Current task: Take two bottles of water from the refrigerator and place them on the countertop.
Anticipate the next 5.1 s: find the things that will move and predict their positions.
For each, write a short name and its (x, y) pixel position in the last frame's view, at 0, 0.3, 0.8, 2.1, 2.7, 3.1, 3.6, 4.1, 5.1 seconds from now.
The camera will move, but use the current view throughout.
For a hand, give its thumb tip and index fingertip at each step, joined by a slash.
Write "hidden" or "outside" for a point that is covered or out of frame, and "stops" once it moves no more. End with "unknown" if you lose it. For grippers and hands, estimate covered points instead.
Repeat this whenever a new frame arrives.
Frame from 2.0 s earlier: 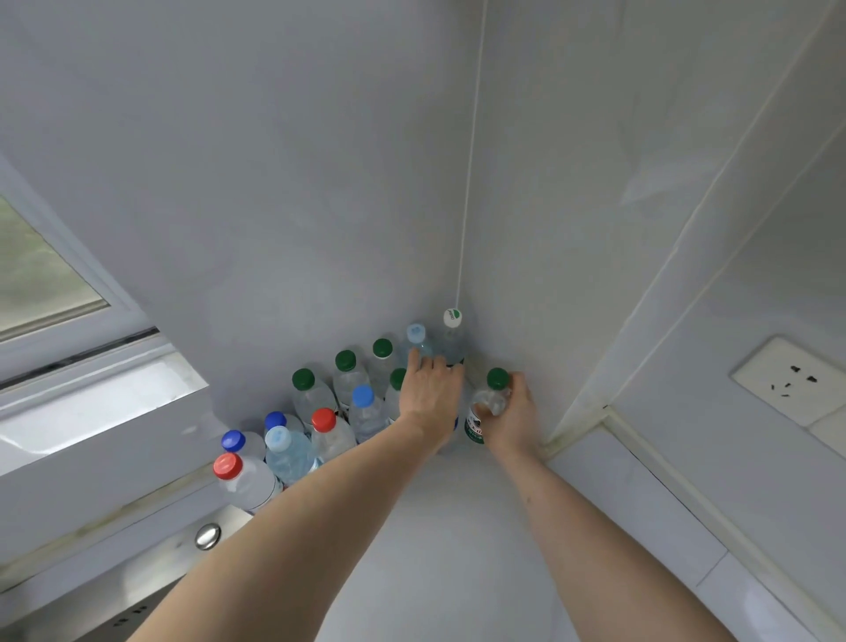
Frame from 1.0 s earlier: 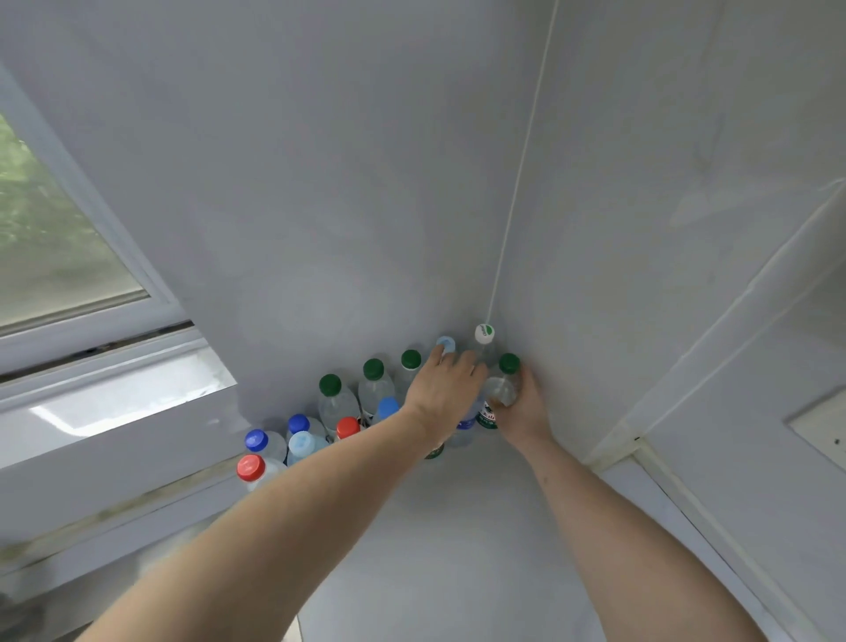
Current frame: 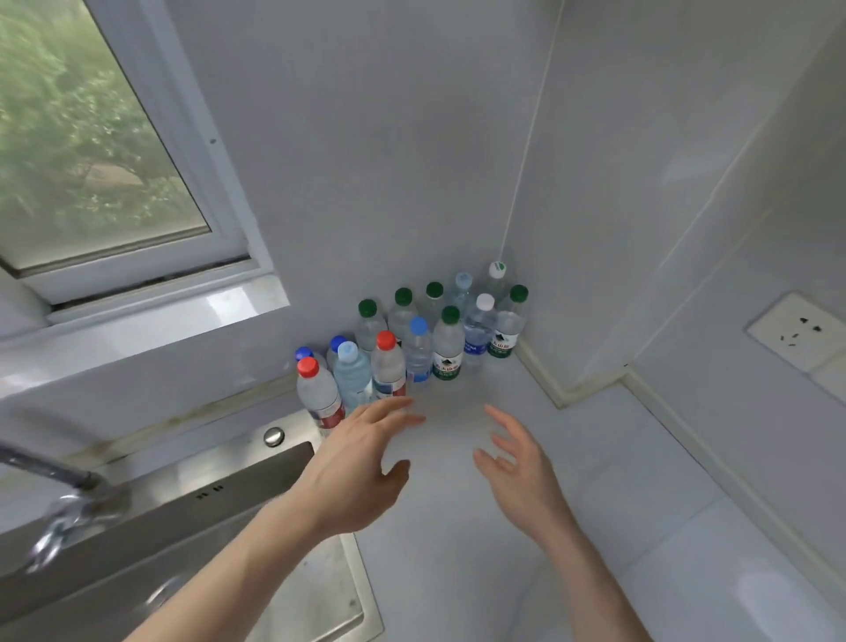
left hand: (409, 458)/(426, 409) (425, 523)/(446, 470) outside unknown
right hand: (479, 452)/(482, 407) (513, 523)/(523, 466) outside unknown

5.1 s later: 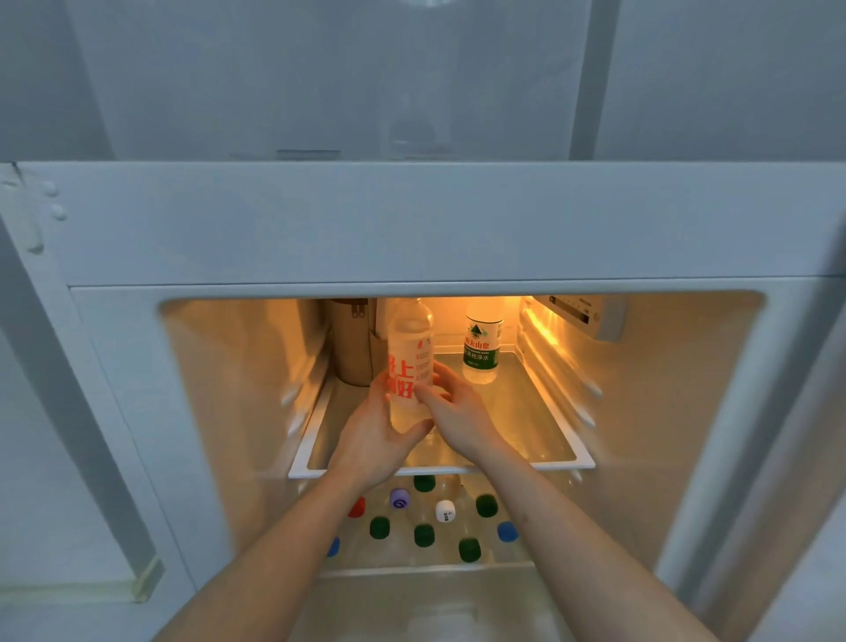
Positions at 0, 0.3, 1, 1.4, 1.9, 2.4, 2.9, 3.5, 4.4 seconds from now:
white-capped water bottle with red lettering: (410, 364) (403, 361) (403, 362) (399, 362) (393, 367) (344, 438) hidden hidden hidden
green-capped water bottle with green label: (482, 340) (482, 340) (479, 339) (470, 354) (465, 368) (472, 417) outside hidden hidden
left hand: (435, 416)/(399, 365) (424, 409)/(396, 366) (424, 410)/(394, 367) (427, 408)/(391, 366) (422, 417)/(386, 378) (396, 468)/(362, 441) unknown
right hand: (411, 379)/(416, 359) (477, 367)/(508, 341) (461, 369)/(489, 352) (447, 402)/(479, 376) (439, 430)/(465, 391) (424, 456)/(456, 408) outside unknown

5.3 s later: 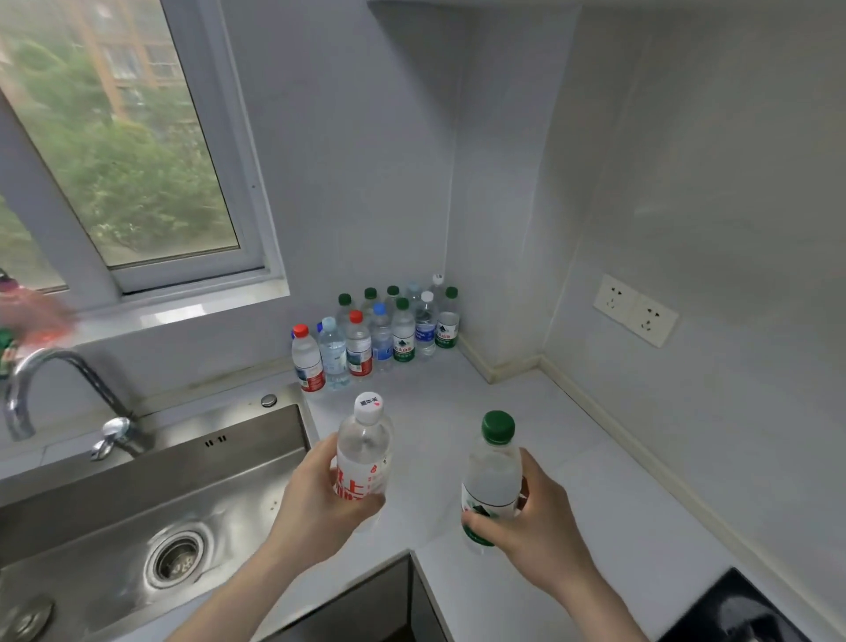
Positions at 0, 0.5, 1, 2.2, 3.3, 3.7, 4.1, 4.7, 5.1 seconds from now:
white-capped water bottle with red lettering: (362, 453) (333, 415) (333, 405) (323, 396) (321, 395) (321, 395) (321, 395) hidden hidden
green-capped water bottle with green label: (492, 479) (420, 425) (415, 420) (349, 379) (345, 376) (345, 376) (345, 376) hidden hidden
left hand: (381, 503)/(369, 439) (330, 422)/(322, 399) (331, 405)/(324, 387) (326, 379)/(308, 365) (324, 412)/(328, 400) (391, 441)/(409, 423) (507, 583)/(542, 566) unknown
right hand: (468, 518)/(485, 475) (391, 435)/(408, 409) (390, 426)/(407, 404) (335, 384)/(349, 363) (368, 418)/(378, 397) (446, 455)/(455, 425) outside/(603, 613) unknown

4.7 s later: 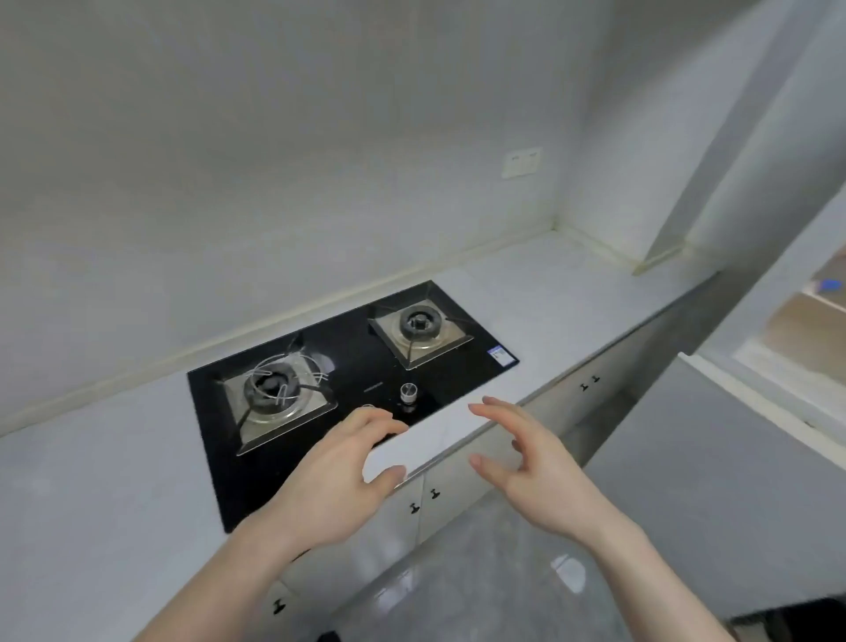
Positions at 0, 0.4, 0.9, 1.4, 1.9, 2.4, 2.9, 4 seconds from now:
left hand: (404, 465)/(409, 425) (596, 414)/(610, 384) (664, 345)/(683, 326) (778, 360)/(808, 345) outside outside outside outside
right hand: (472, 454)/(468, 403) (664, 448)/(678, 403) (745, 378)/(771, 342) outside outside outside outside outside

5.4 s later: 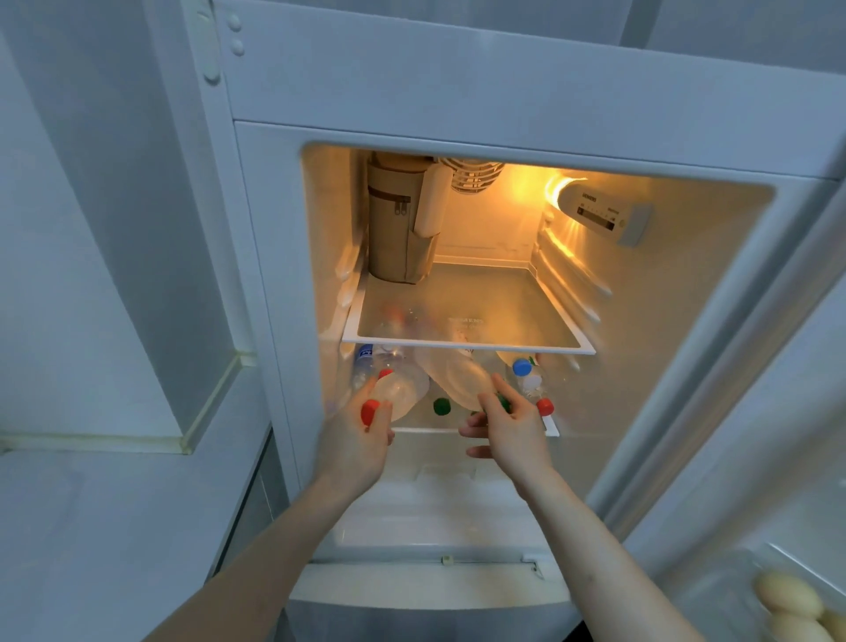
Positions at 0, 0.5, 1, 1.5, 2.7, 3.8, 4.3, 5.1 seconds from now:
red-capped unlabeled water bottle: (400, 388) (338, 513) outside hidden hidden hidden hidden hidden
green-capped unlabeled water bottle: (463, 377) (445, 489) outside outside hidden hidden hidden hidden
left hand: (380, 396)/(375, 365) (335, 490)/(331, 487) outside unknown
right hand: (484, 394)/(494, 371) (454, 459)/(451, 463) outside outside unknown

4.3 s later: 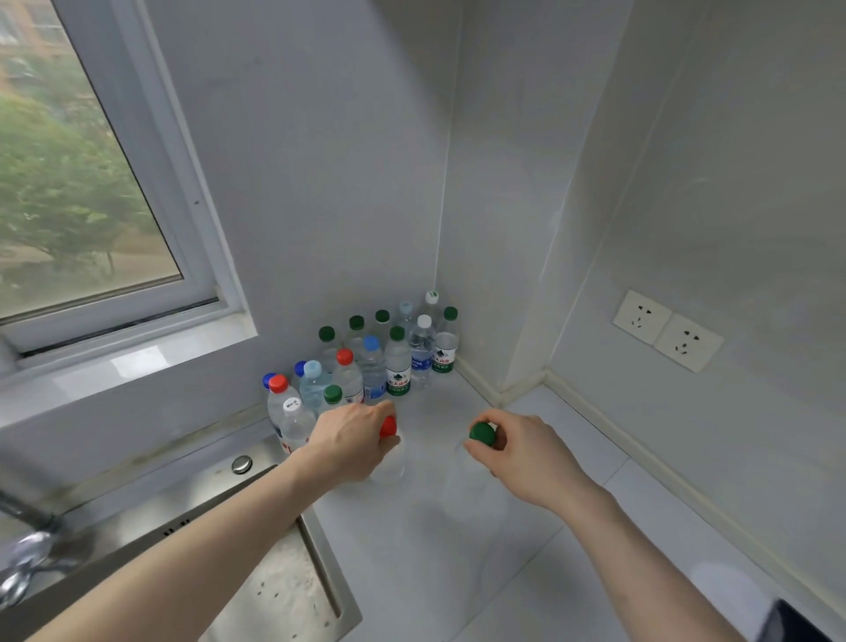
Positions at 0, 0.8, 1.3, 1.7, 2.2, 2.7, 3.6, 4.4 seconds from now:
red-capped unlabeled water bottle: (389, 454) (372, 414) (368, 411) (368, 407) (362, 400) (362, 400) hidden hidden
green-capped unlabeled water bottle: (473, 470) (420, 399) (398, 385) (389, 387) (389, 384) (389, 384) hidden hidden
left hand: (402, 430)/(390, 415) (377, 394)/(368, 382) (372, 394)/(359, 384) (370, 386)/(365, 376) (352, 397)/(360, 379) (391, 453)/(399, 425) outside unknown
right hand: (469, 439)/(478, 443) (418, 375)/(423, 373) (394, 363)/(400, 362) (386, 364)/(390, 361) (404, 377)/(400, 348) (457, 455)/(457, 412) outside unknown

